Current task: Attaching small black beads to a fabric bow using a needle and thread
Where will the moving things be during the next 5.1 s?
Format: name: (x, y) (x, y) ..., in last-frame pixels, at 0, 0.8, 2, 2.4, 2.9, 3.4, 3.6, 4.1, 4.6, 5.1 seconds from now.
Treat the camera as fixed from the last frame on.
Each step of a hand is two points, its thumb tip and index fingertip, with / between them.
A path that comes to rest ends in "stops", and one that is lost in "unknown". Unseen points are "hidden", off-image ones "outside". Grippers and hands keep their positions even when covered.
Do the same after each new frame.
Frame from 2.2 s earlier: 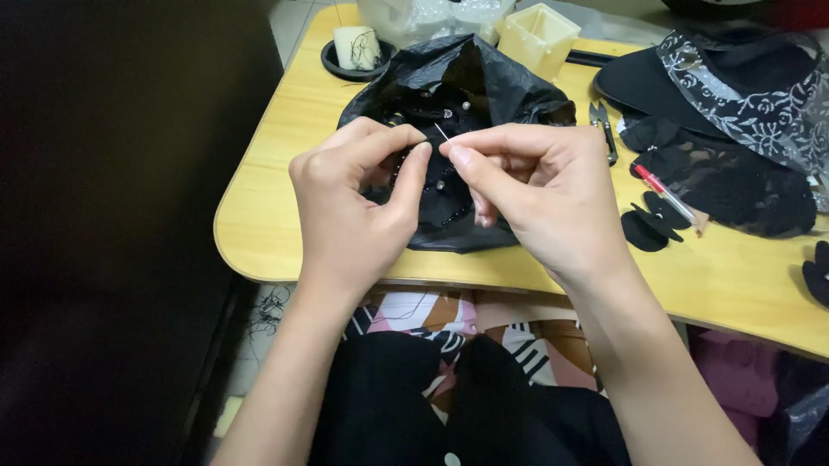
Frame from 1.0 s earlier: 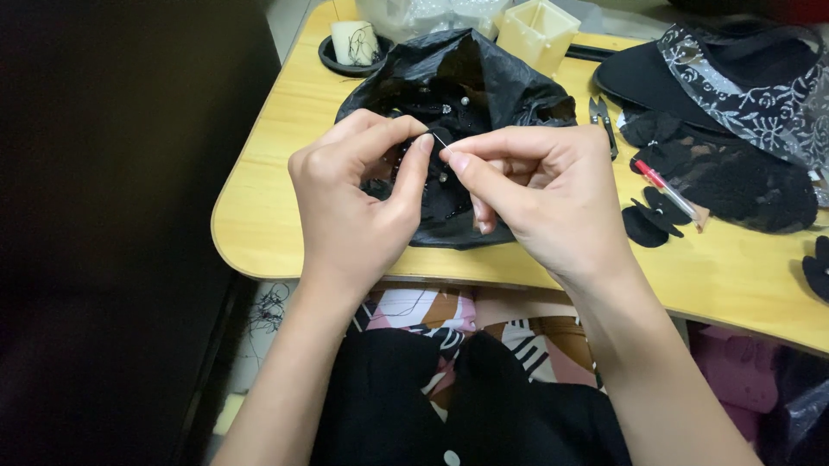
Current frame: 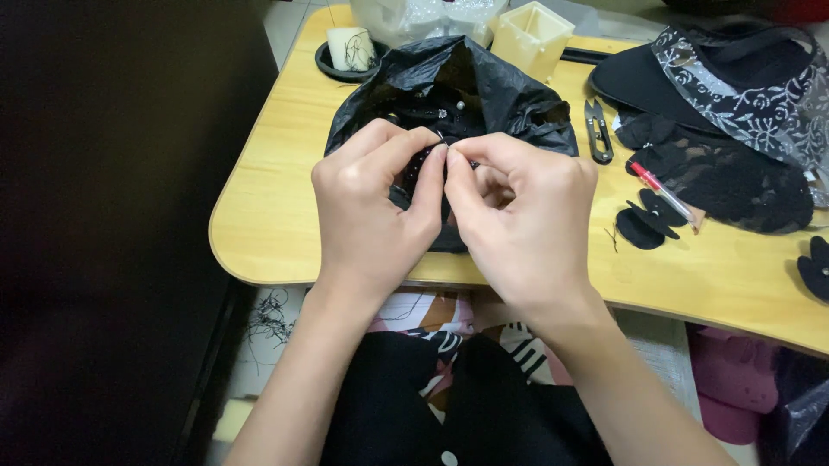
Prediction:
black fabric bow with beaded edge: (434, 188) (480, 209) (446, 267) (450, 241) (442, 201) (418, 195) (413, 188) (408, 178) (413, 179) (422, 184)
sewing needle with black thread: (442, 137) hidden hidden hidden (486, 179) (468, 175) (463, 170) (459, 161) (459, 161) (473, 150)
left hand: (437, 146)/(440, 145) (478, 170)/(487, 157) (461, 217)/(462, 236) (471, 202)/(471, 207) (477, 184)/(472, 183) (456, 176)/(463, 182) (447, 165)/(455, 173) (437, 151)/(438, 158) (445, 152)/(453, 166) (458, 160)/(464, 163)
right hand: (456, 154)/(447, 170) (479, 137)/(472, 139) (461, 214)/(467, 234) (482, 211)/(483, 224) (485, 174)/(490, 195) (476, 172)/(473, 190) (473, 170)/(476, 192) (474, 166)/(483, 187) (470, 171)/(474, 188) (489, 140)/(484, 145)

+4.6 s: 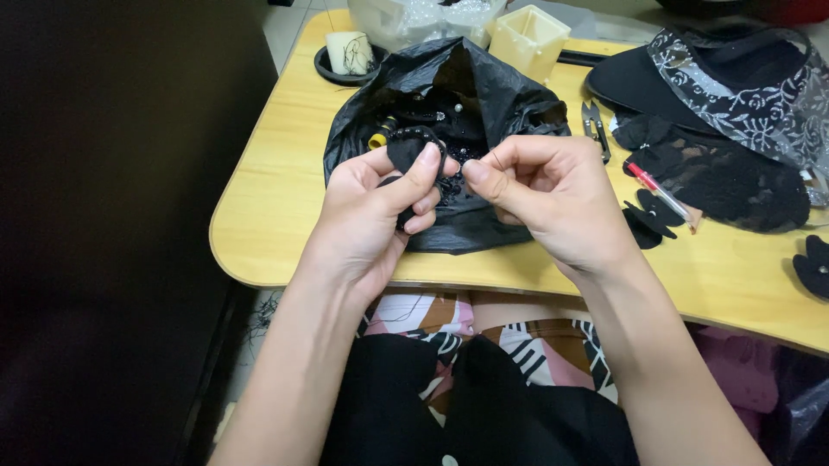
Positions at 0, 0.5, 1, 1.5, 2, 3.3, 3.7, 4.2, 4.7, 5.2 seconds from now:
black fabric bow with beaded edge: (409, 179) (418, 183) (427, 184) (428, 189) (433, 197) (403, 184) (357, 182) (379, 206) (383, 214) (387, 214)
sewing needle with black thread: (455, 160) (468, 150) (469, 156) (468, 161) (475, 174) hidden hidden (474, 159) (431, 195) (434, 194)
left hand: (441, 152)/(449, 165) (454, 159)/(460, 162) (462, 161)/(472, 166) (464, 167)/(471, 174) (469, 178)/(478, 188) (447, 182)/(446, 185) (392, 185)/(392, 200) (415, 200)/(413, 220) (421, 203)/(416, 219) (427, 204)/(424, 216)
right hand: (466, 170)/(470, 187) (483, 139)/(479, 145) (480, 145)/(475, 147) (479, 150)/(475, 150) (476, 169)/(478, 162) (555, 112)/(543, 120) (576, 105)/(571, 129) (482, 147)/(479, 154) (444, 173)/(439, 179) (445, 174)/(443, 178)

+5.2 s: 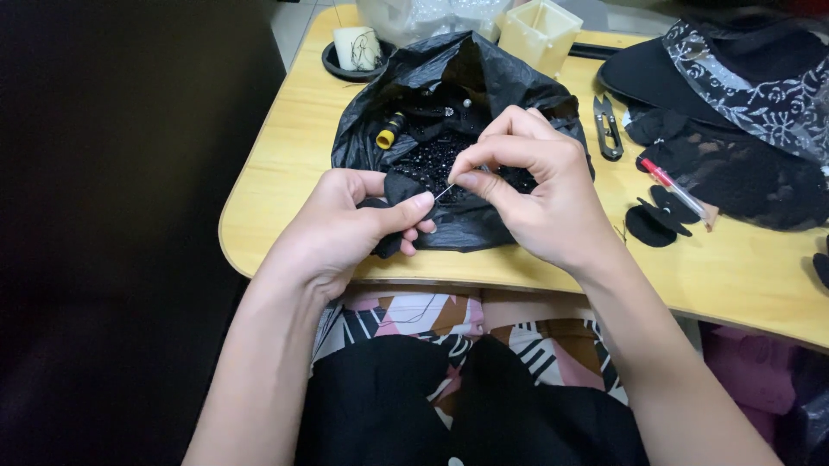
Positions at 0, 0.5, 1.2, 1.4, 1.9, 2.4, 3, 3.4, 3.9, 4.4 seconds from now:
black fabric bow with beaded edge: (395, 211) (401, 213) (408, 217) (408, 216) (390, 185) (347, 167) (290, 149) (405, 161) (423, 205) (435, 235)
sewing needle with black thread: (443, 192) (448, 199) (451, 206) (449, 201) (423, 167) (437, 181) (494, 177) (477, 176) (453, 175) (460, 199)
left hand: (436, 201)/(432, 213) (443, 207)/(433, 223) (448, 207)/(439, 227) (446, 204)/(434, 225) (423, 164)/(420, 167) (370, 146)/(372, 150) (304, 122)/(314, 126) (423, 142)/(422, 131) (442, 180)/(442, 177) (457, 191)/(452, 195)
right hand: (454, 171)/(452, 175) (453, 181)/(451, 186) (453, 191)/(451, 193) (456, 192)/(449, 189) (437, 183)/(446, 204) (448, 199)/(457, 222) (509, 192)/(523, 215) (418, 165)/(420, 129) (443, 184)/(449, 199) (454, 209)/(460, 223)

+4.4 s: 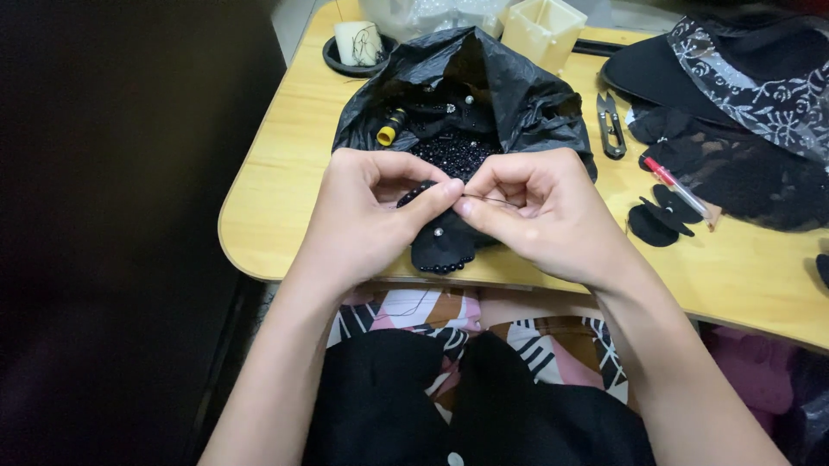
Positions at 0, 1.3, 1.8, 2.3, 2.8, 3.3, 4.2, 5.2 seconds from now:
black fabric bow with beaded edge: (438, 232) (359, 196) (349, 207) (353, 215) (376, 208) (375, 207) (326, 218) (326, 218)
sewing needle with black thread: (464, 195) hidden hidden hidden (497, 143) (489, 153) (478, 173) (462, 179)
left hand: (460, 187)/(456, 191) (363, 149)/(369, 156) (353, 159)/(350, 159) (368, 171)/(365, 169) (364, 189)/(353, 151) (354, 173)/(350, 152) (435, 171)/(436, 174) (415, 179)/(419, 180)
right hand: (457, 205)/(463, 219) (551, 120)/(550, 157) (609, 110)/(612, 126) (552, 116)/(546, 132) (516, 145)/(513, 168) (512, 151)/(504, 167) (492, 167)/(494, 177) (479, 176)/(479, 181)

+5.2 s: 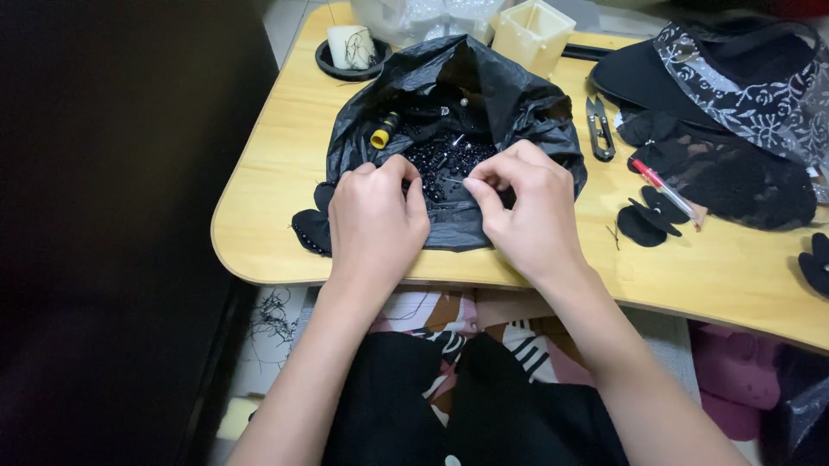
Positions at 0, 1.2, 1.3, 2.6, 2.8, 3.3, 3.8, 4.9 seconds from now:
sewing needle with black thread: (455, 181) (443, 184) (444, 184) (444, 182) (442, 181) (434, 174) (452, 187) (450, 193)
right hand: (471, 178)/(471, 184) (462, 187)/(458, 191) (463, 188)/(459, 192) (464, 184)/(460, 187) (458, 182)/(459, 186) (456, 173)/(441, 176) (471, 190)/(465, 192) (470, 194)/(464, 198)

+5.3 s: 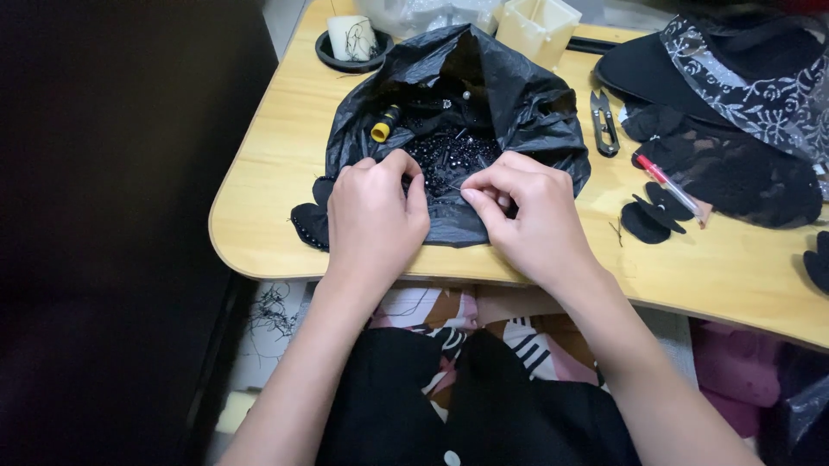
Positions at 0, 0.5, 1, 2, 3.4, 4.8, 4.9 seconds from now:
black fabric bow with beaded edge: (319, 214) (319, 214) (319, 214) hidden (426, 248) (452, 208) (452, 209)
sewing needle with black thread: (451, 189) (462, 165) (472, 134) hidden hidden (467, 155) (468, 155)
left hand: (410, 178)/(414, 180) (413, 170)/(419, 176) (476, 132)/(468, 118) (468, 208)/(468, 234) (456, 206)/(454, 214) (455, 157)/(459, 173) (456, 158)/(461, 172)
right hand: (471, 190)/(465, 192) (478, 163)/(472, 158) (463, 144)/(463, 136) (610, 97)/(598, 121) (458, 190)/(461, 212) (472, 160)/(471, 161) (472, 157)/(470, 162)

